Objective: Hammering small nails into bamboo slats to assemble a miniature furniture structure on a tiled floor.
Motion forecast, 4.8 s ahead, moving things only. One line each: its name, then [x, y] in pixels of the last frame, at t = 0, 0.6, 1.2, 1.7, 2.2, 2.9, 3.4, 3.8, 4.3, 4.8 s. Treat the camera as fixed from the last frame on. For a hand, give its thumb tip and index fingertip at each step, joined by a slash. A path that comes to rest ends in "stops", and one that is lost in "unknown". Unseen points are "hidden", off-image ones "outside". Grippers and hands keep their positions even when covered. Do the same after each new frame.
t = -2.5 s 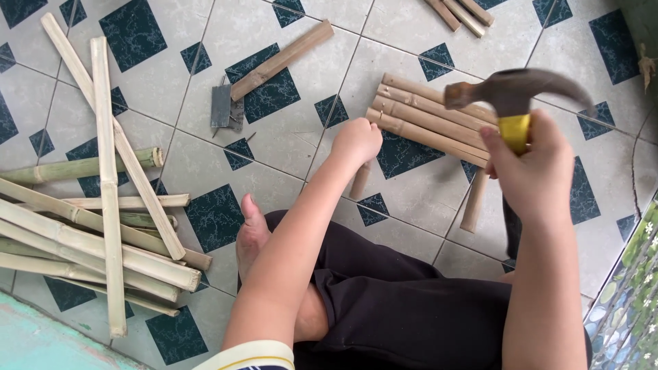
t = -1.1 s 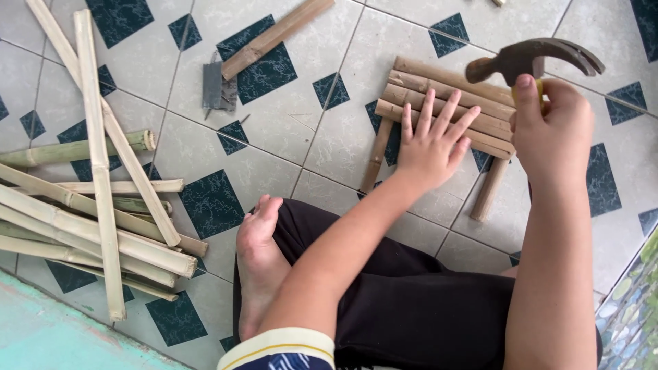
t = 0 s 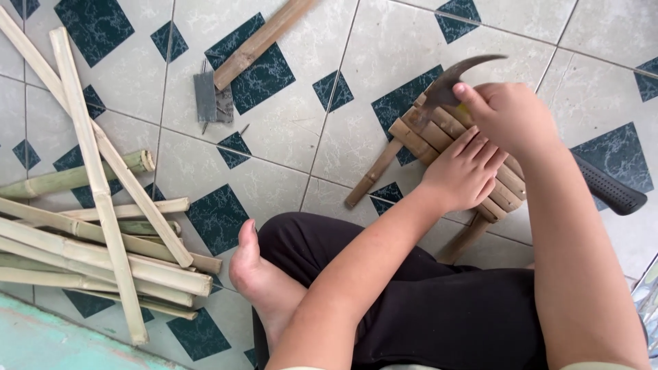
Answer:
claw hammer with yellow and black handle: [504, 123] [508, 111] [499, 121] [516, 112] [504, 115] [493, 136] [523, 110] [493, 129] [504, 101] [479, 128]
miniature bamboo slat furniture piece: [460, 159] [460, 162] [456, 164] [461, 160] [456, 154] [448, 164] [454, 161] [445, 145] stops
left hand: [494, 176]/[505, 138] [497, 178]/[509, 138] [491, 183]/[503, 145] [491, 182]/[502, 143] [490, 180]/[502, 140] [485, 192]/[493, 153] [485, 182]/[495, 144] [482, 172]/[490, 142] [480, 174]/[490, 134] [484, 172]/[493, 140]
right hand: [462, 89]/[474, 109] [467, 76]/[489, 106] [469, 89]/[483, 111] [478, 79]/[497, 104] [465, 84]/[483, 107] [457, 102]/[476, 128] [492, 82]/[505, 103] [452, 95]/[468, 120] [485, 85]/[495, 116] [431, 98]/[462, 126]

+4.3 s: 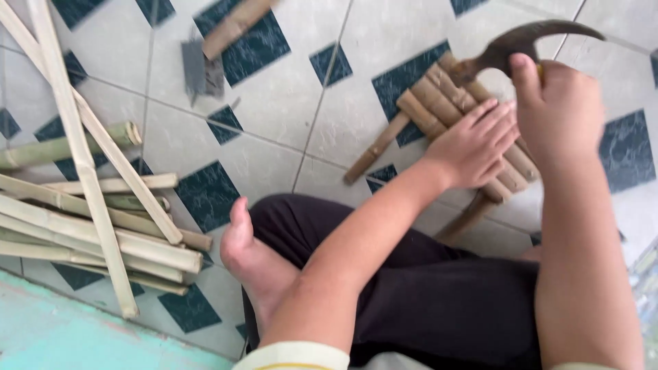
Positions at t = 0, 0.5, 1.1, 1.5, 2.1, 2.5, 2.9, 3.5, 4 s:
claw hammer with yellow and black handle: [545, 77] [513, 108] [617, 93] [629, 133] [495, 141] [469, 132] [472, 123] [465, 123] [471, 110]
miniature bamboo slat furniture piece: [468, 128] [466, 124] [482, 102] [491, 114] [480, 81] [473, 80] [478, 80] [475, 78] [475, 57]
left hand: [503, 157]/[521, 114] [509, 156]/[525, 121] [526, 91]/[519, 60] [451, 109]/[462, 85] [413, 52]/[420, 28] [410, 50]/[416, 24] [406, 51]/[414, 26] [405, 51]/[411, 35] [402, 46]/[400, 33]
right hand: [526, 57]/[531, 94] [462, 70]/[493, 104] [654, 72]/[605, 88] [617, 101]/[598, 143] [471, 134]/[483, 129] [442, 125]/[465, 123] [442, 115]/[470, 118] [441, 119]/[459, 122] [448, 104]/[458, 102]

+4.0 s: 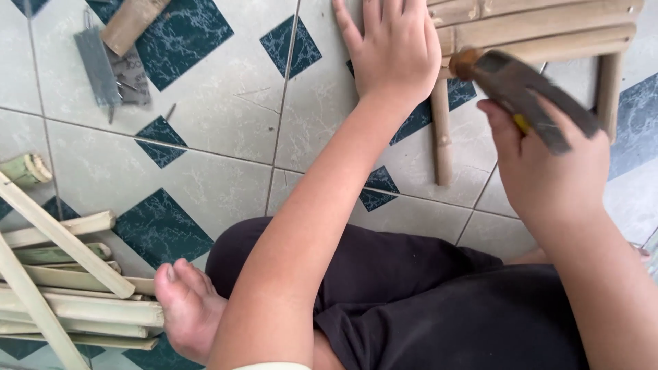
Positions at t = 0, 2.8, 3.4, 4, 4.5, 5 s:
claw hammer with yellow and black handle: [533, 108] [552, 104] [539, 100] [525, 98] stops
left hand: [422, 15]/outside [441, 34]/outside [459, 87]/[473, 18] [450, 102]/[468, 11] [453, 99]/[465, 9] unknown
right hand: [498, 100]/[511, 96] [518, 95]/[541, 85] [505, 95]/[523, 79] [491, 92]/[520, 87] [490, 95]/[511, 93] [495, 94]/[506, 81]

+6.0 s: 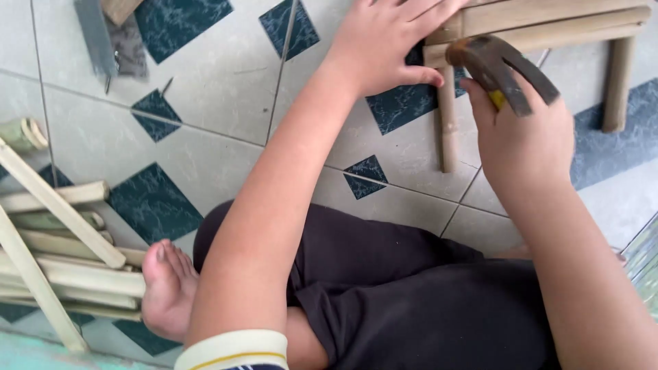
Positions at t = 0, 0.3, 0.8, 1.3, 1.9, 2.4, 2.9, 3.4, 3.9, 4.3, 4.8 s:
claw hammer with yellow and black handle: [506, 84] [507, 78] [501, 86] [504, 86] [506, 86] [497, 81] [502, 81] [492, 78] [480, 87] [511, 75] [501, 65]
miniature bamboo slat furniture piece: [533, 17] [539, 6] [535, 15] [536, 15] [544, 7] outside [536, 4] outside [522, 7] outside outside
left hand: [441, 87]/outside [446, 83]/outside [445, 87]/outside [439, 94]/outside [432, 105]/outside [433, 102]/outside [432, 103]/outside [435, 103]/outside [423, 107]/outside [427, 105]/outside [423, 97]/outside
right hand: [477, 83]/[488, 67] [477, 80]/[480, 54] [474, 83]/[479, 60] [475, 86]/[484, 67] [478, 91]/[484, 73] [469, 85]/[472, 63] [471, 86]/[481, 64] [469, 84]/[472, 64] [463, 90]/[468, 68] [475, 88]/[475, 64] [472, 75]/[483, 64]

